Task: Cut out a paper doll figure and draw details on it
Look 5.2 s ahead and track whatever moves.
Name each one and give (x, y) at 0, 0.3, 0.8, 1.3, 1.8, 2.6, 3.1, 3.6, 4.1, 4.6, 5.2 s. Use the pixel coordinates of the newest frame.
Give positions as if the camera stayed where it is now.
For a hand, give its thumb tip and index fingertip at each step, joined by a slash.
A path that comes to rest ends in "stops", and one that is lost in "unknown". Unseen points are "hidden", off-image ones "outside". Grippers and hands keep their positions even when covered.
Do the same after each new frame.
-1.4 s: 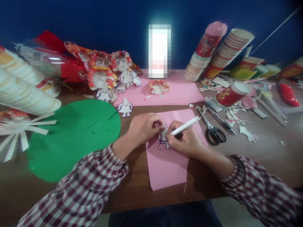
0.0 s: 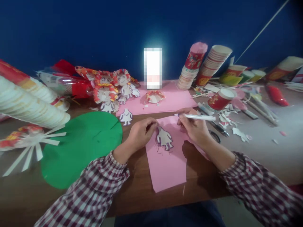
white marker pen: (196, 117) (190, 120) (191, 112) (195, 113) (205, 116) (211, 109) (226, 118) (223, 121) (268, 119) stops
paper doll head with red-orange headdress: (155, 96) (155, 96) (155, 96) (155, 96) (155, 96) (155, 96) (155, 96) (155, 96) (155, 96) (148, 98) (141, 100)
left hand: (156, 125)/(158, 126) (155, 123)/(157, 122) (154, 122)/(153, 125) (152, 122)/(152, 122) (147, 122)/(149, 122) (148, 129)/(150, 129) (150, 130)/(150, 128) (148, 129)/(149, 126) (148, 129)/(150, 126) stops
right hand: (180, 115)/(178, 114) (187, 116)/(180, 107) (184, 117)/(177, 112) (187, 114)/(187, 104) (192, 116)/(190, 114) (199, 115)/(198, 113) (210, 124)/(208, 123) (212, 125)/(211, 126) (178, 107)/(176, 102) unknown

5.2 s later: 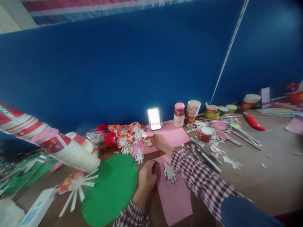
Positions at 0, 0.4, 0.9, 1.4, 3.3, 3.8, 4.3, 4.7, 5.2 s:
paper doll head with red-orange headdress: (149, 141) (141, 147) stops
white glue stick: hidden (196, 142) (196, 142) (196, 142) (196, 142) (196, 140) (174, 155) (178, 156) (178, 156)
right hand: (151, 139)/(153, 137) (150, 145)/(150, 140) (190, 161)/(186, 156) (192, 180)/(187, 177) unknown

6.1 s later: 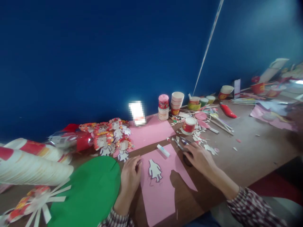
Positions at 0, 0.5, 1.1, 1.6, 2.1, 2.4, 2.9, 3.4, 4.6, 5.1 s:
right hand: (187, 151)/(185, 148) (187, 152)/(185, 152) (181, 153)/(179, 151) (165, 155)/(164, 151) (166, 155)/(164, 150) (166, 155)/(164, 150) (166, 155)/(164, 150) (166, 155)/(164, 150) (177, 152)/(176, 147) (189, 147)/(189, 146)

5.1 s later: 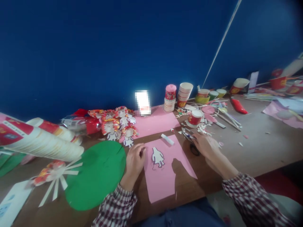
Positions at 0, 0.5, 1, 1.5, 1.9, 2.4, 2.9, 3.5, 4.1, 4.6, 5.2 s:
white marker pen: (194, 137) (180, 142) (170, 149) (172, 144) (172, 146) stops
left hand: (144, 149)/(146, 147) (157, 168)/(159, 161) (158, 166)/(158, 158) stops
right hand: (193, 138)/(192, 138) (182, 146)/(180, 142) (165, 146)/(165, 142) (163, 145)/(165, 147) (164, 147)/(165, 149) stops

